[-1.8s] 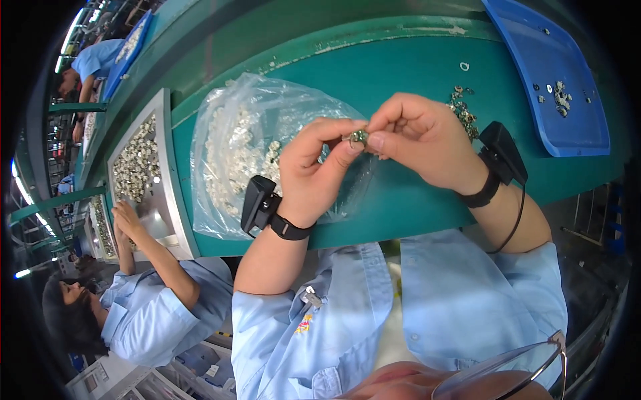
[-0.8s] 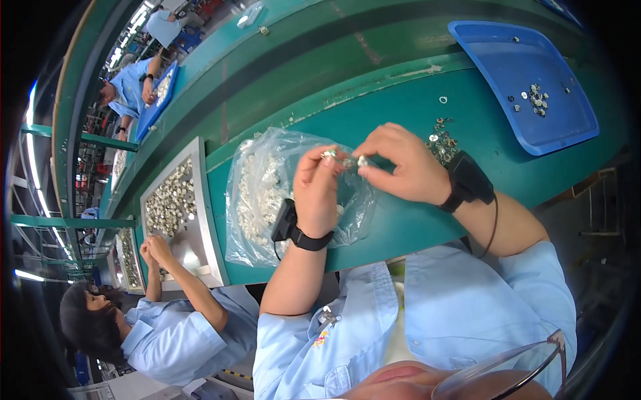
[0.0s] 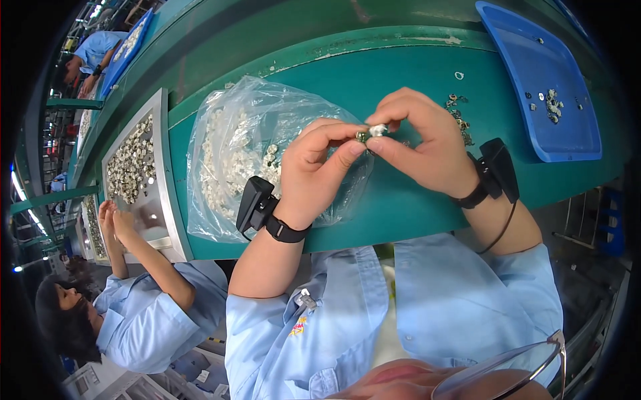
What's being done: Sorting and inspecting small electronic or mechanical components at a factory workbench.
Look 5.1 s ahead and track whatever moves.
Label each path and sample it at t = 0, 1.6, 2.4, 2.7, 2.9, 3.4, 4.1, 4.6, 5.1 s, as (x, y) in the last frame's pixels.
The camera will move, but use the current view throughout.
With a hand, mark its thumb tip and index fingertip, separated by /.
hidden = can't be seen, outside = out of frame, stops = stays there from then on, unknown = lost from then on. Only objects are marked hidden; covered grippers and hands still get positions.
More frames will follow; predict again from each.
white plastic switch base: (378, 130) (378, 128) (365, 150) (384, 130) (370, 141) (361, 140) (365, 137) (366, 144) (362, 141)
small brass-colored metal cover: (363, 136) (366, 138) (368, 141) (369, 142) (368, 149) (364, 147) (361, 136) (366, 146) (363, 145)
left hand: (361, 145)/(359, 132) (366, 152)/(360, 139) (372, 159)/(368, 148) (370, 157)/(366, 145) (370, 157)/(365, 147) (364, 154)/(358, 145) (359, 145)/(352, 134) (366, 156)/(356, 150) (362, 151)/(354, 145)
right hand: (378, 144)/(370, 122) (382, 141)/(378, 121) (373, 158)/(373, 147) (387, 143)/(386, 129) (381, 148)/(379, 136) (377, 152)/(370, 141) (380, 144)/(373, 137) (377, 150)/(371, 145) (375, 149)/(370, 142)

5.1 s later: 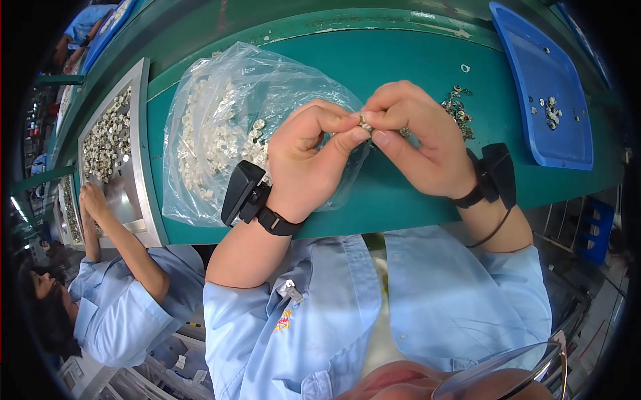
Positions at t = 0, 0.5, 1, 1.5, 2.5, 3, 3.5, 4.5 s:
white plastic switch base: (365, 123) (371, 124) (368, 124) (564, 86) hidden hidden hidden hidden
white plastic switch base: hidden hidden hidden hidden (360, 115) (349, 108) (351, 99) hidden
small brass-colored metal cover: hidden hidden hidden hidden (384, 112) (366, 119) stops
left hand: (363, 134)/(355, 127) (353, 117)/(363, 116) (347, 110)/(352, 94) (360, 138)/(360, 123) (368, 124)/(370, 108) (360, 128)/(372, 111) (361, 128)/(370, 114) (353, 119)/(370, 110)
right hand: (379, 133)/(375, 125) (369, 138)/(368, 108) (375, 129)/(374, 106) (563, 78)/(552, 60) (388, 122)/(382, 108) (379, 127)/(376, 114) (385, 119)/(387, 100) (381, 134)/(379, 126)

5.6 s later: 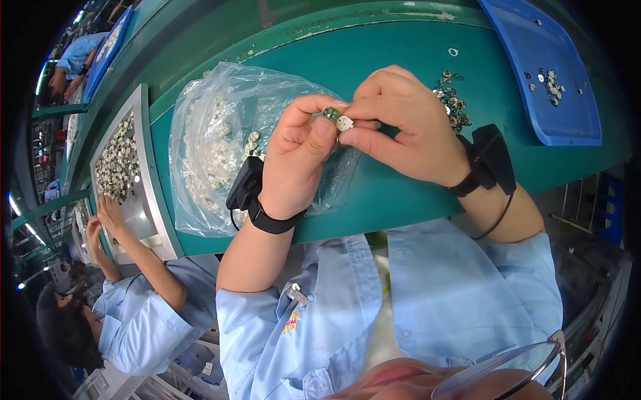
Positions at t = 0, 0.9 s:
white plastic switch base: (344, 123) (355, 105)
right hand: (357, 136)/(348, 115) (367, 117)/(352, 97)

